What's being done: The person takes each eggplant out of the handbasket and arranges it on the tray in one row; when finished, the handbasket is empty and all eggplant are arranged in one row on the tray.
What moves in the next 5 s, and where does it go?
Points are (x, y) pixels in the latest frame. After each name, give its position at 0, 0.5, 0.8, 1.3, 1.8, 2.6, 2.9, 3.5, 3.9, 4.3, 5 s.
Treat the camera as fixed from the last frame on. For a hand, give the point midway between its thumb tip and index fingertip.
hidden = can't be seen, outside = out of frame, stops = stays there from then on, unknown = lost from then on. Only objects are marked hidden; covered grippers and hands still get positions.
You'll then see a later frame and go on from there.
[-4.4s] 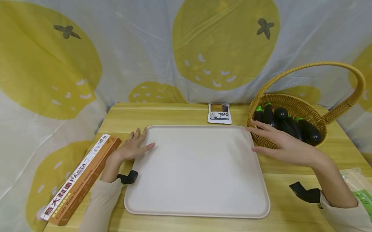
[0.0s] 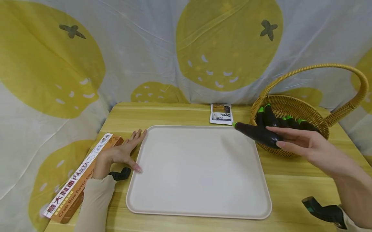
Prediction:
dark purple eggplant: (259, 135) (188, 137) (172, 139) (161, 143) (154, 146) (149, 149) stops
right hand: (270, 135) (190, 139) (171, 141) (159, 146) (150, 150) (147, 153) (145, 150) (148, 148) (188, 138) (240, 126) (273, 111)

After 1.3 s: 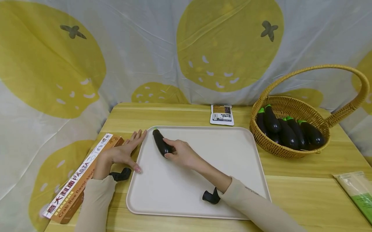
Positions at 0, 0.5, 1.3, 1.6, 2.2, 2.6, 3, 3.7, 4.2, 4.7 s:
dark purple eggplant: (162, 144) (155, 147) (149, 149) stops
right hand: (160, 147) (151, 150) (148, 153) (145, 150) (148, 148) (188, 138) (241, 126) (273, 112) (268, 112) (264, 114)

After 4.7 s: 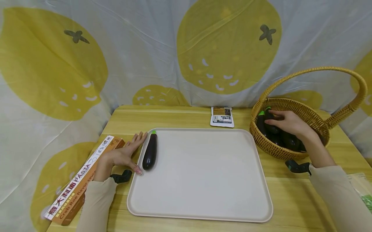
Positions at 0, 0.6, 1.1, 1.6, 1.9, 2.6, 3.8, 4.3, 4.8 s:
dark purple eggplant: (271, 122) (269, 122) (267, 123) (267, 124) (277, 124) (269, 146) (170, 148) (167, 149) (162, 150)
right hand: (264, 116) (263, 115) (263, 115) (267, 116) (276, 116) (267, 137) (164, 144) (161, 144) (158, 145)

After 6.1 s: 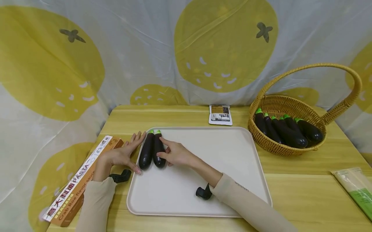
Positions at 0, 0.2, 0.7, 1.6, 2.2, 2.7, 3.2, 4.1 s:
dark purple eggplant: (289, 134) (289, 134) (289, 134) (289, 134) (289, 134) (287, 134) (282, 130) (281, 128)
right hand: (154, 146) (154, 146) (156, 145) (258, 125) (277, 127) (275, 125) (272, 121) (273, 120)

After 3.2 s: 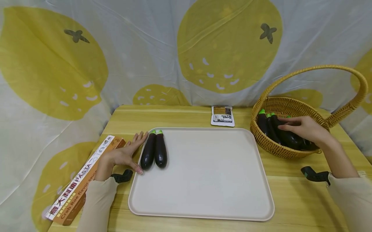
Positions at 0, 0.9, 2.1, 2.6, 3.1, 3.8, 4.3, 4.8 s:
dark purple eggplant: (286, 132) (285, 130) (288, 137) (246, 148) (201, 147) (174, 147) stops
right hand: (275, 123) (276, 121) (285, 129) (240, 140) (195, 139) (168, 140) stops

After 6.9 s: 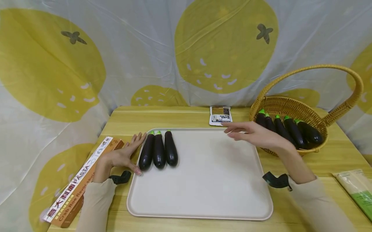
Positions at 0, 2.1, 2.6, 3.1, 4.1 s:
dark purple eggplant: (310, 133) (302, 126) (301, 125) (291, 127) (280, 126)
right hand: (222, 130) (297, 117) (297, 113) (287, 114) (274, 116)

